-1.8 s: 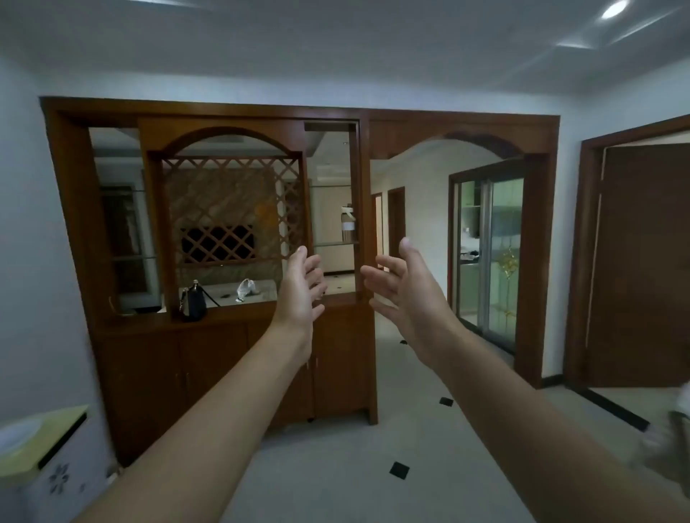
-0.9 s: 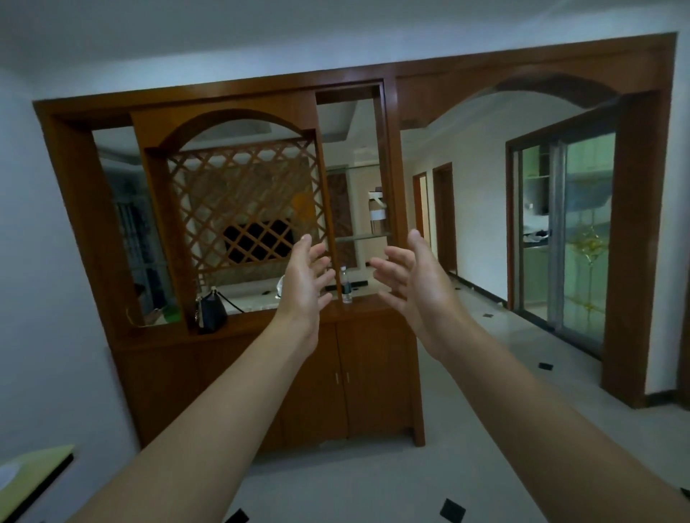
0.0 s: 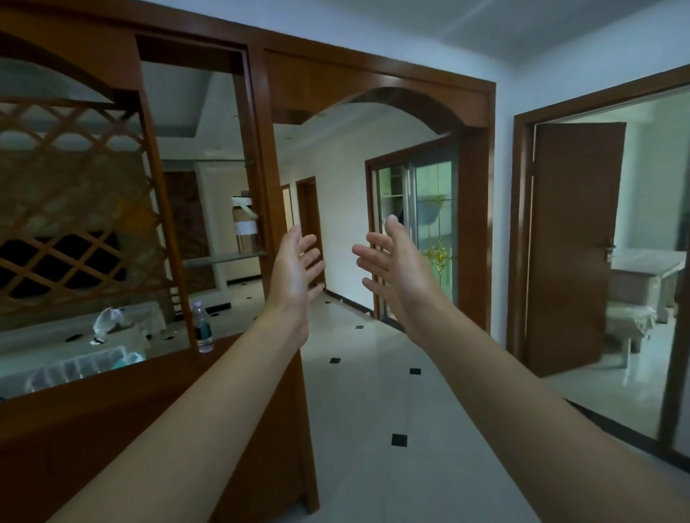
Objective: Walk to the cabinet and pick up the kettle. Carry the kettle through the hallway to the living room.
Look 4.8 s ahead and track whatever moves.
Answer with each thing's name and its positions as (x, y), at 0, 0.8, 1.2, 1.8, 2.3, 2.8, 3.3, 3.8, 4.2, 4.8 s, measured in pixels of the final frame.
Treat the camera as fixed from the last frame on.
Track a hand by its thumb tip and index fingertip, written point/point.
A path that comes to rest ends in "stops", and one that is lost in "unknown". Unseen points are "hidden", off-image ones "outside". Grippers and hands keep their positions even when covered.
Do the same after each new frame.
left hand: (298, 226)/(315, 233) (347, 216)/(352, 221) (343, 207)/(353, 210) (313, 203)/(319, 205) (262, 201)/(265, 203) (232, 213)/(241, 215) (226, 221)/(239, 229) (228, 223)/(242, 230) (228, 224)/(245, 230) (234, 226)/(247, 227)
right hand: (387, 219)/(367, 234) (401, 212)/(387, 220) (386, 203)/(380, 210) (339, 203)/(332, 208) (293, 202)/(282, 207) (265, 212)/(260, 214) (250, 215)/(252, 219) (247, 212)/(255, 218) (248, 211)/(246, 218) (249, 210)/(244, 219)

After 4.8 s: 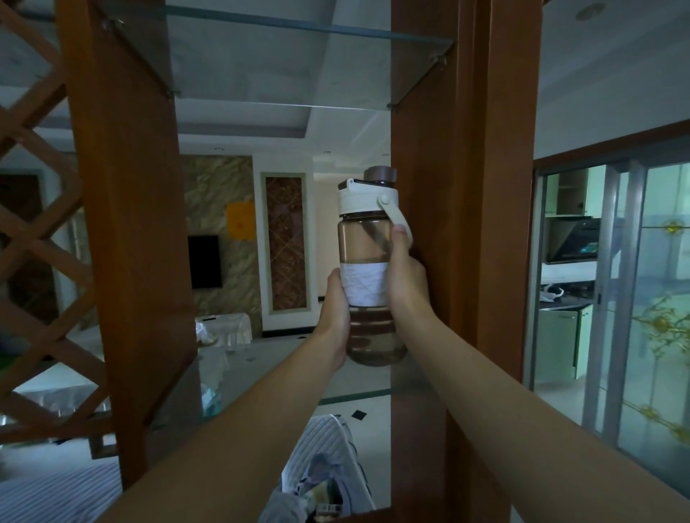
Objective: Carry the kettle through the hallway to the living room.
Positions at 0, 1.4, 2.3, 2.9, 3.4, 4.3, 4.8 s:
translucent brown water bottle (kettle) with white lid: (371, 271) (417, 251) outside outside outside (564, 305) (493, 300)
left hand: (340, 269)/(375, 274) (370, 245)/(405, 256) (681, 286)/outside outside (680, 318)/outside (543, 308)/(556, 314) (478, 306)/(488, 312)
right hand: (395, 225)/(371, 251) (468, 191)/(418, 236) outside outside outside (586, 284)/(561, 299) (506, 282)/(493, 295)

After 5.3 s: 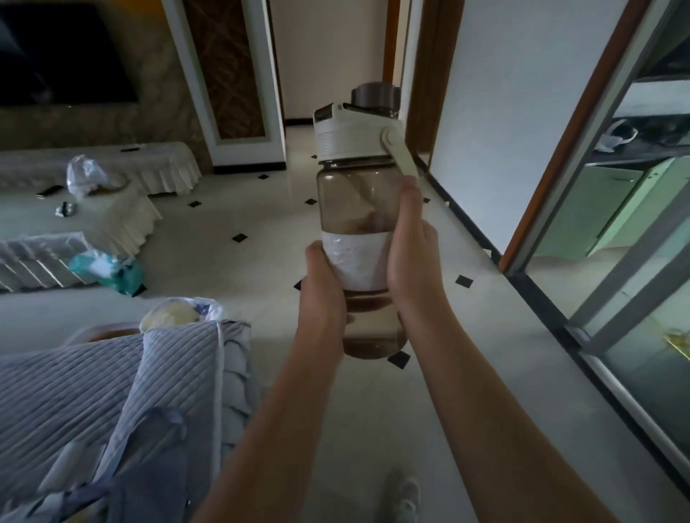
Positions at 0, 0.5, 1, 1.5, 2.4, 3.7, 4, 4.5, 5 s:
translucent brown water bottle (kettle) with white lid: (363, 229) (357, 154) (325, 110) (278, 89) (235, 77) (166, 76) (158, 72) (159, 59) (129, 54)
left hand: (316, 246)/(357, 258) (322, 167)/(352, 179) (298, 126)/(325, 133) (258, 102)/(283, 105) (219, 83)/(237, 86) (152, 82)/(169, 83) (146, 75)/(160, 81) (148, 63)/(163, 66) (116, 57)/(132, 61)
right hand: (399, 179)/(360, 214) (381, 116)/(353, 140) (344, 74)/(319, 95) (292, 62)/(272, 68) (246, 53)/(233, 74) (170, 56)/(167, 77) (164, 52)/(158, 73) (164, 42)/(158, 60) (134, 38)/(134, 56)

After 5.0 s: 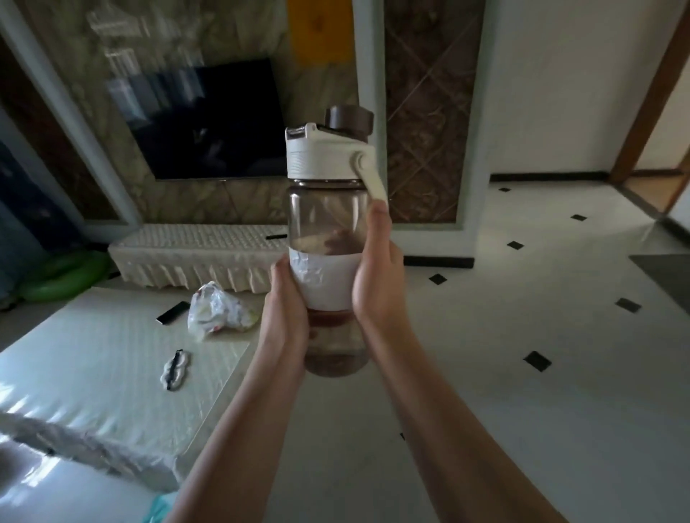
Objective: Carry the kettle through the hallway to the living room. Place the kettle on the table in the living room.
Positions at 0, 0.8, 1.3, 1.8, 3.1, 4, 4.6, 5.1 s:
translucent brown water bottle (kettle) with white lid: (329, 248) (147, 260) (171, 246) (135, 240) (176, 310) (208, 334) stops
left hand: (281, 255)/(333, 268) (127, 269)/(177, 274) (149, 259)/(194, 264) (113, 255)/(156, 251) (164, 323)/(183, 317) (196, 341)/(208, 336) (197, 344)/(207, 338) (198, 347)/(208, 341)
right hand: (370, 201)/(340, 243) (167, 217)/(167, 255) (191, 207)/(172, 235) (146, 204)/(146, 237) (182, 292)/(178, 313) (216, 323)/(208, 328) (216, 328)/(208, 333) (218, 336)/(211, 339)

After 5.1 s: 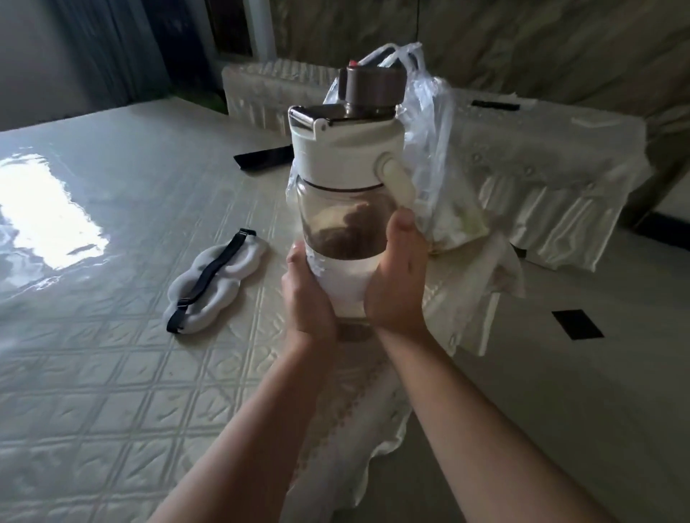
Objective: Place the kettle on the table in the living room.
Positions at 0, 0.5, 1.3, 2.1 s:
left hand: (303, 240)/(341, 238) (305, 248)/(346, 248) (309, 246)/(345, 251) (274, 273)/(314, 284)
right hand: (381, 233)/(367, 228) (402, 214)/(386, 240) (394, 216)/(385, 239) (415, 243)/(390, 274)

